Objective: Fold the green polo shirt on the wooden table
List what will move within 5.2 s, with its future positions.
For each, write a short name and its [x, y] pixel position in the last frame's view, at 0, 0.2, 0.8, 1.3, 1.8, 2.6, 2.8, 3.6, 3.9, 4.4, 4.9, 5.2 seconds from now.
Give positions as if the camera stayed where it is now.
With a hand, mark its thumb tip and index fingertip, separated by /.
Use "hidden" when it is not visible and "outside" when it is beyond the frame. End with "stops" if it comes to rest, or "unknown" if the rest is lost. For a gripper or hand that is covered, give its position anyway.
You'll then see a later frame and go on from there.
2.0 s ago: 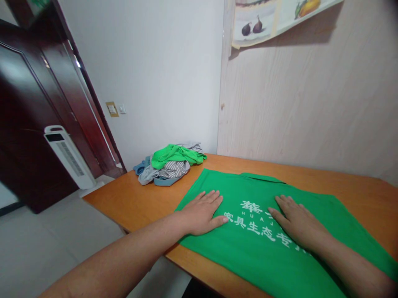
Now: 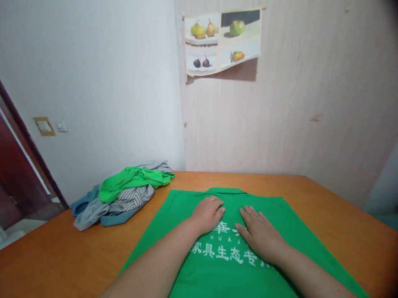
right hand: [236, 226]/[240, 211] [236, 226]/[240, 212] [254, 213]/[266, 206] [254, 212]/[266, 205] [250, 207]/[259, 200] [255, 210]/[264, 202] stops

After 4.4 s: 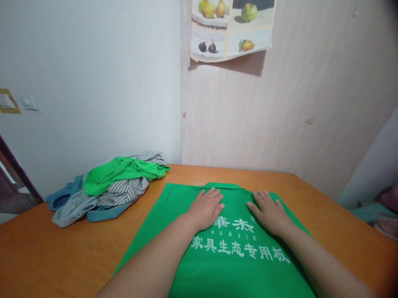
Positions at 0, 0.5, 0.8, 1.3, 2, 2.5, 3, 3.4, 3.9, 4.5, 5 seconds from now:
green polo shirt with white lettering: [225, 240] [225, 240] [225, 240] [225, 240] [225, 240] [225, 240] [225, 240] [225, 240] [225, 240] [221, 231] [220, 230]
left hand: [224, 207]/[224, 198] [231, 216]/[229, 202] unknown
right hand: [248, 204]/[253, 194] [231, 217]/[229, 201] [241, 209]/[243, 198] [254, 201]/[264, 195] [244, 203]/[249, 193] [237, 211]/[236, 199] [236, 212]/[236, 199] [237, 213]/[236, 199] [237, 213]/[236, 200] [216, 182]/[215, 181] [215, 185]/[215, 186]

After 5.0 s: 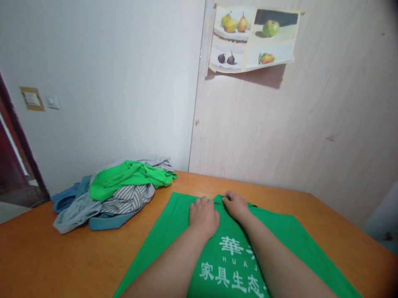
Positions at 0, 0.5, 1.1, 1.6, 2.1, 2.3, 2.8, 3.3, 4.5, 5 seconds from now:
left hand: [217, 211]/[213, 209] [208, 209]/[207, 207] [220, 216]/[216, 213] [217, 216]/[216, 210] [220, 216]/[218, 206] [222, 217]/[217, 207] [226, 221]/[219, 207] [227, 221]/[222, 206] [234, 229]/[224, 208] unknown
right hand: [224, 199]/[224, 199] [224, 197]/[224, 198] [223, 198]/[223, 198] [227, 193]/[225, 192] [223, 196]/[222, 200] [227, 194]/[227, 199] [221, 202]/[224, 210] [221, 201]/[225, 211] [249, 211]/[256, 217] [262, 221]/[259, 218]

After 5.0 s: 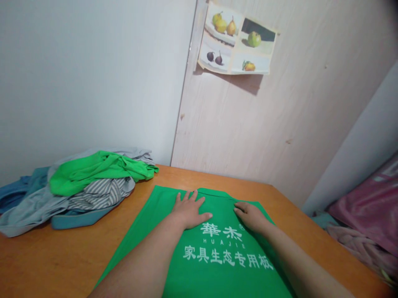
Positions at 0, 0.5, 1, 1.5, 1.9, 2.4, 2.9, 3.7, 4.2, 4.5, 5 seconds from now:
right hand: [236, 208]/[233, 206] [235, 212]/[240, 203] [245, 210]/[252, 206] [243, 213]/[250, 206] unknown

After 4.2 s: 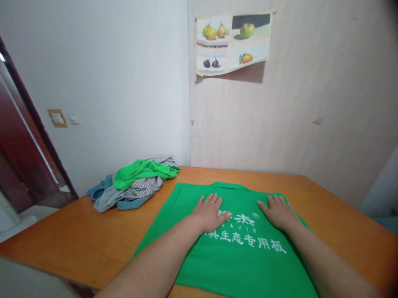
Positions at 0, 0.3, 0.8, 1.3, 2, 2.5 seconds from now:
left hand: [230, 215]/[222, 199] [213, 212]/[204, 198] [204, 211]/[195, 198] [212, 222]/[208, 205] unknown
right hand: [260, 202]/[270, 197] [260, 203]/[269, 198] [260, 203]/[269, 198] [260, 204]/[267, 199] [220, 237]/[224, 214] [215, 257]/[215, 226]

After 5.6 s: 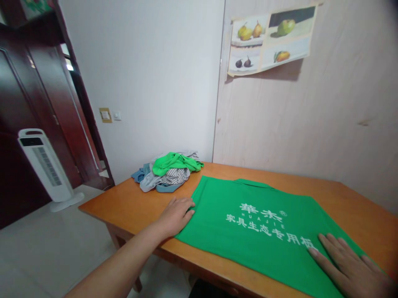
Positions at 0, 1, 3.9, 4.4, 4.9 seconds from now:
green polo shirt with white lettering: [257, 223] [258, 223] [259, 214] stops
left hand: [194, 212]/[197, 207] [198, 235]/[203, 226] [206, 185]/[206, 185] [208, 182]/[206, 184] [218, 182]/[215, 177]
right hand: [334, 273]/[312, 252] [371, 274]/[362, 253] unknown

